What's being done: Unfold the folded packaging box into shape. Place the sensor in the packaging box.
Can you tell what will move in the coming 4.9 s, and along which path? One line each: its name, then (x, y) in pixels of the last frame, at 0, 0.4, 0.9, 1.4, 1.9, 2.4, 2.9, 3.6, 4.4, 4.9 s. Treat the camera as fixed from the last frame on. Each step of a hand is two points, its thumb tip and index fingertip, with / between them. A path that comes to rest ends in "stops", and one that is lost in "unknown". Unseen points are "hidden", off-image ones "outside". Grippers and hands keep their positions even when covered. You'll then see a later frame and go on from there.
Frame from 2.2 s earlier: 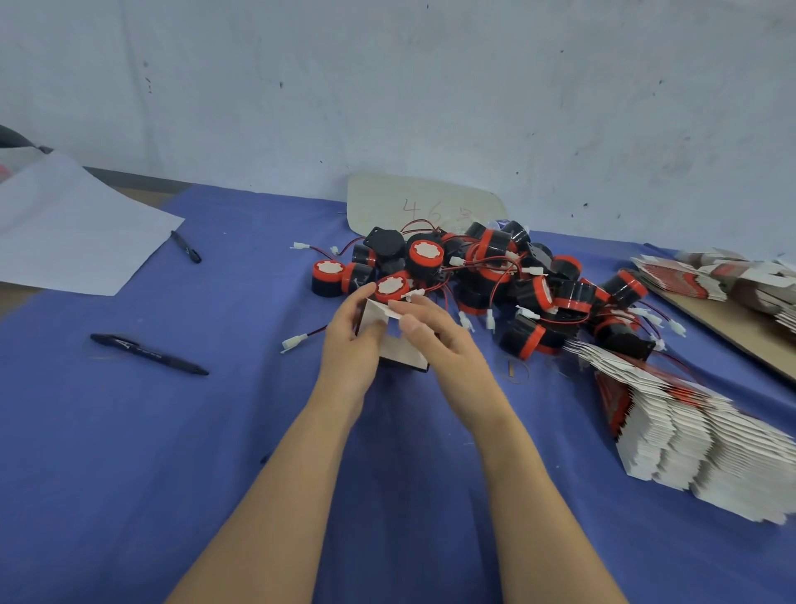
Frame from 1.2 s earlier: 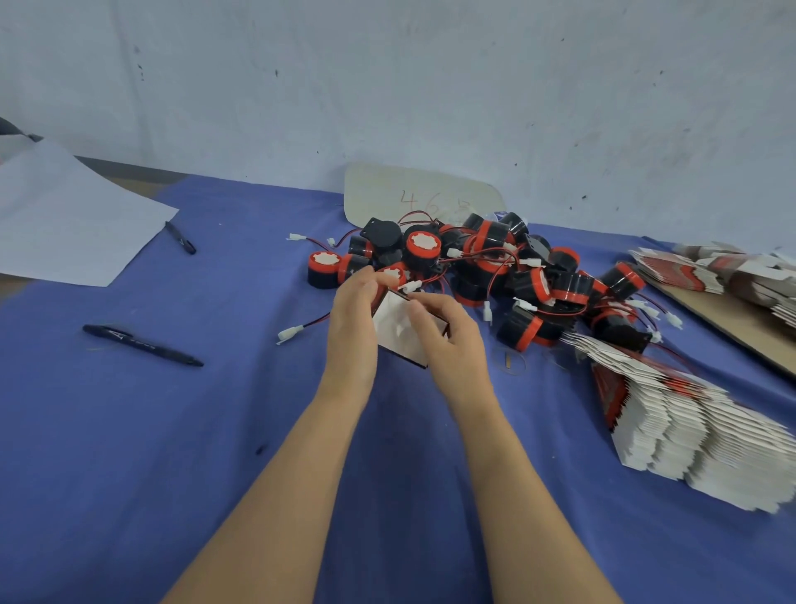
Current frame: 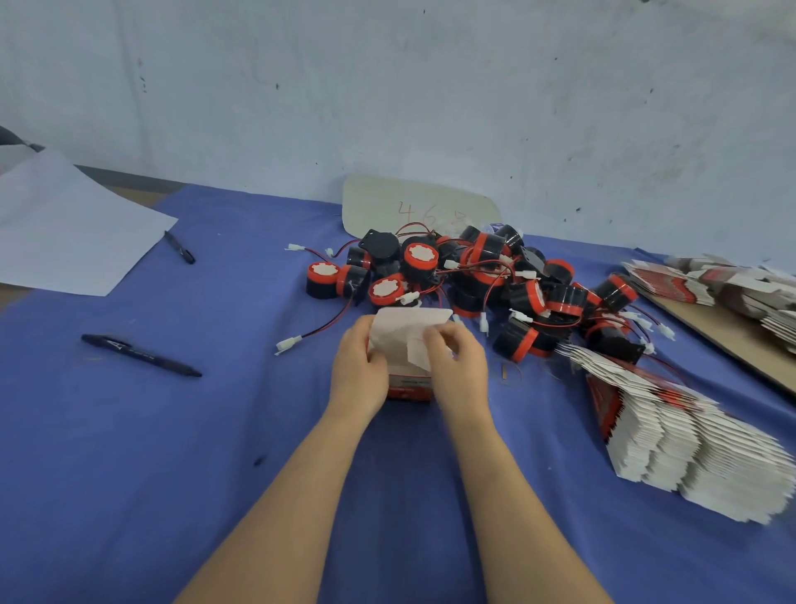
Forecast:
red and white packaging box: (409, 361) (400, 374) (428, 375) (419, 390) (420, 417) (425, 399) (393, 355) (395, 356) (398, 350) (409, 345)
black and red wired sensor: (515, 340) (515, 340) (515, 340) (515, 340) (515, 340) (515, 340) (515, 340) (515, 340) (503, 328) (484, 302)
left hand: (371, 349)/(387, 318) (380, 345)/(398, 338) (426, 322)/(426, 333) (402, 313)/(404, 333) (393, 325)/(400, 349) (424, 361)/(424, 339) (360, 310)/(361, 295) (366, 318)/(372, 332) (352, 332)/(335, 313) (363, 339)/(343, 311)
right hand: (427, 328)/(419, 339) (405, 340)/(400, 335) (477, 307)/(423, 340) (430, 313)/(430, 349) (417, 347)/(443, 387) (478, 321)/(481, 326) (428, 323)/(428, 358) (443, 361)/(421, 365) (488, 346)/(518, 312) (469, 301)/(500, 283)

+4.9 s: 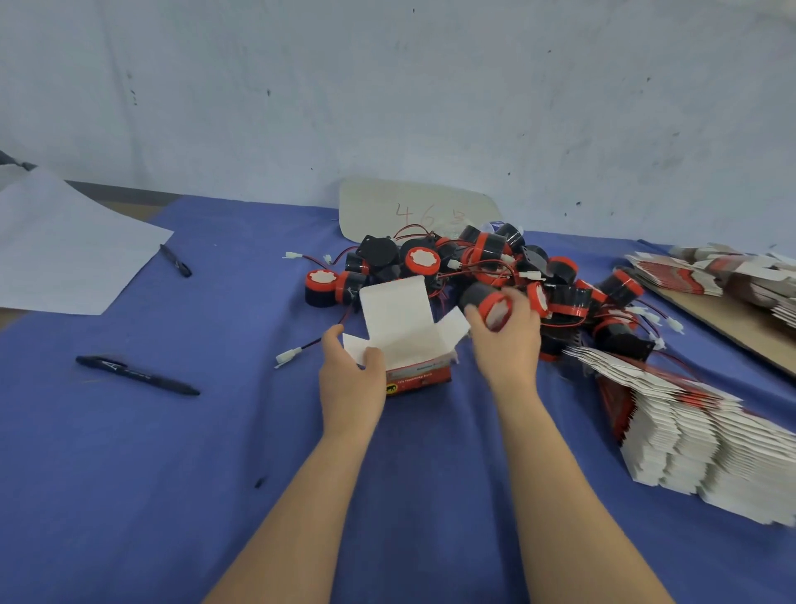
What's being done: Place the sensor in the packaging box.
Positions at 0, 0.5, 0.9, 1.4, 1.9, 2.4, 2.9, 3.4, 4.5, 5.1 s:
red and white packaging box: (412, 352) (394, 357) (391, 355) (411, 360) stops
black and red wired sensor: (486, 306) (396, 338) (386, 351) stops
left hand: (364, 348)/(343, 320) (351, 335)/(350, 316) (381, 344)/(339, 319) (384, 350)/(308, 314) (386, 347)/(315, 312) (386, 349)/(318, 313) stops
right hand: (471, 305)/(502, 284) (370, 344)/(409, 318) (405, 347)/(406, 351) (442, 266)/(434, 268) (450, 376)/(459, 376) (417, 322)/(438, 363) (442, 304)/(426, 321) (449, 320)/(455, 338) (440, 295)/(453, 293) (435, 315)/(430, 304)

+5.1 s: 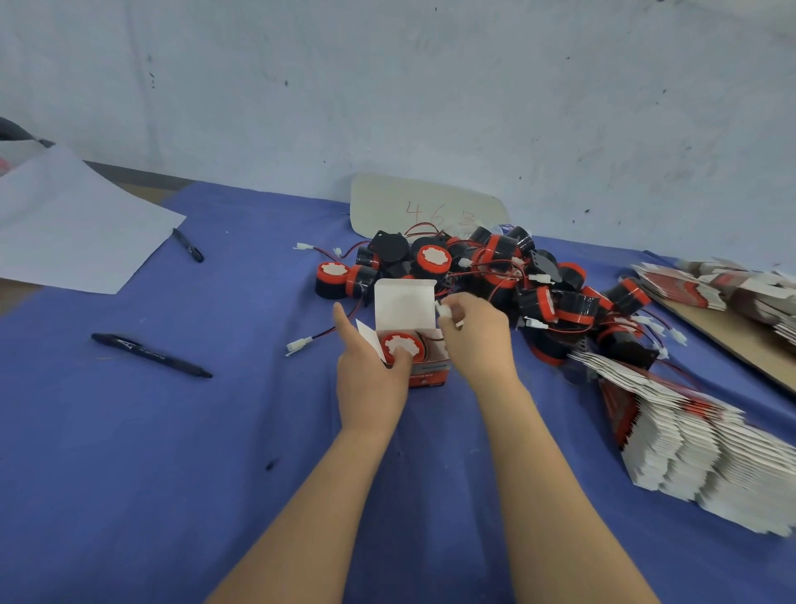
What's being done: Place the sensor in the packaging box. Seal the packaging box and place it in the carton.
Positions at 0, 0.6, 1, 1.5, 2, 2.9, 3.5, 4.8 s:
red and white packaging box: (419, 357) (416, 357) (414, 355) (417, 358) (420, 358) (416, 359) (426, 357) (433, 368)
left hand: (399, 343)/(335, 301) (397, 343)/(334, 299) (396, 343)/(335, 300) (401, 343)/(336, 300) (400, 345)/(337, 301) (397, 346)/(356, 310) (398, 347)/(374, 301) (407, 347)/(429, 330)
right hand: (446, 313)/(441, 301) (440, 332)/(434, 336) (427, 328)/(429, 327) (439, 338)/(423, 339) (450, 346)/(445, 347) (431, 368)/(426, 353) (478, 329)/(491, 309) (449, 340)/(430, 352)

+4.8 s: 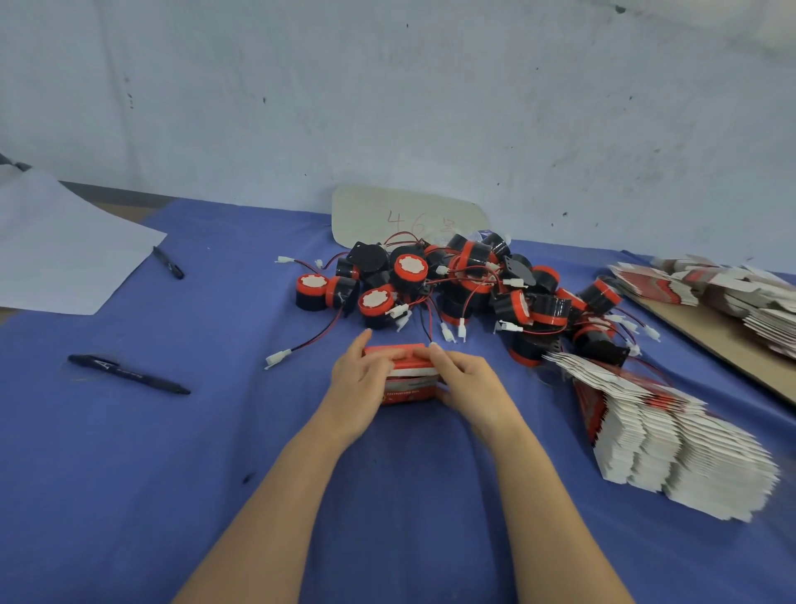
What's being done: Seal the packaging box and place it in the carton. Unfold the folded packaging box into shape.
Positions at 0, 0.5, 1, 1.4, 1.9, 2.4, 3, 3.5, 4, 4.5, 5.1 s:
red and white packaging box: (405, 375) (399, 369) outside hidden hidden hidden hidden hidden hidden hidden hidden
red and white packaging box: (622, 381) (622, 381) (622, 381) (622, 381) (621, 380) (650, 349) (648, 337) (611, 266) (406, 315) (391, 328) (404, 343)
left hand: (383, 355)/(405, 337) (378, 364)/(369, 358) outside outside (580, 376)/(557, 384) (596, 374)/(589, 400) (636, 358)/(616, 334) (586, 290)/(569, 275) (394, 276)/(372, 279) (364, 321)/(349, 302) (369, 348)/(386, 305)
right hand: (424, 346)/(405, 359) (429, 363)/(409, 370) outside outside (669, 385)/(672, 393) (709, 354)/(728, 329) (727, 376)/(716, 366) (636, 325)/(638, 327) (440, 294)/(429, 299) (420, 323)/(413, 304) (424, 345)/(420, 296)

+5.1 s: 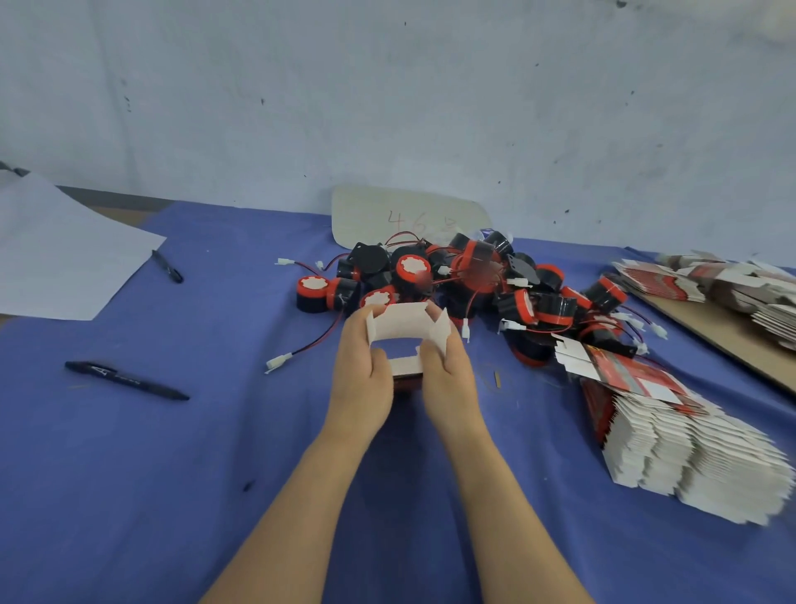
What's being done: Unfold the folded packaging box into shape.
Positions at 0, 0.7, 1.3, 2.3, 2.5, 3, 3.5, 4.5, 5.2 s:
red and white packaging box: (407, 345) (416, 343) (409, 359) (400, 356) (398, 343) (411, 352) (400, 367) (404, 386) (410, 403)
left hand: (371, 351)/(387, 306) (403, 312)/(406, 290) (377, 346)/(402, 307) (359, 305)/(390, 289) (355, 306)/(367, 310) (397, 342)/(390, 315) (367, 368)/(376, 334) (390, 320)/(401, 340) (393, 336)/(392, 344)
right hand: (426, 347)/(422, 297) (431, 350)/(442, 323) (411, 328)/(409, 345) (384, 346)/(399, 323) (421, 322)/(415, 341) (438, 345)/(430, 326) (442, 333)/(441, 331) (401, 344)/(399, 340) (436, 343)/(436, 318)

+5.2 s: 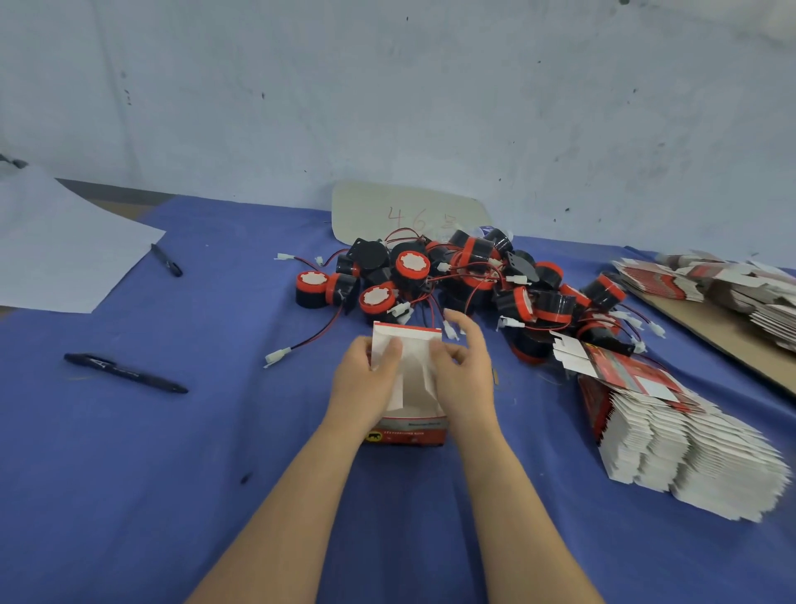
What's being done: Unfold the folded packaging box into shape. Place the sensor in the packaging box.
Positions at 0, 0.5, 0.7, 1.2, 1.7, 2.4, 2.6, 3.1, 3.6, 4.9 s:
red and white packaging box: (408, 399) (407, 410) (410, 401) (393, 378) (403, 358) (402, 337) (397, 326) (245, 293) (286, 294) (375, 337)
black and red wired sensor: (341, 288) (341, 288) (341, 288) (341, 288) (341, 288) (341, 288) (341, 288) (341, 288) (352, 337) (433, 317)
left hand: (392, 331)/(390, 340) (377, 357)/(379, 335) (397, 343)/(382, 327) (354, 339)/(340, 309) (403, 353)/(374, 329) (361, 324)/(369, 315) (360, 313)/(362, 290) (223, 287)/(213, 307) (267, 287)/(254, 297) (349, 347)/(319, 316)
right hand: (434, 339)/(435, 314) (413, 357)/(421, 348) (420, 344)/(429, 333) (398, 365)/(418, 338) (436, 343)/(437, 357) (448, 354)/(438, 346) (444, 330)/(415, 357) (305, 330)/(311, 310) (425, 353)/(409, 346) (430, 313)/(455, 302)

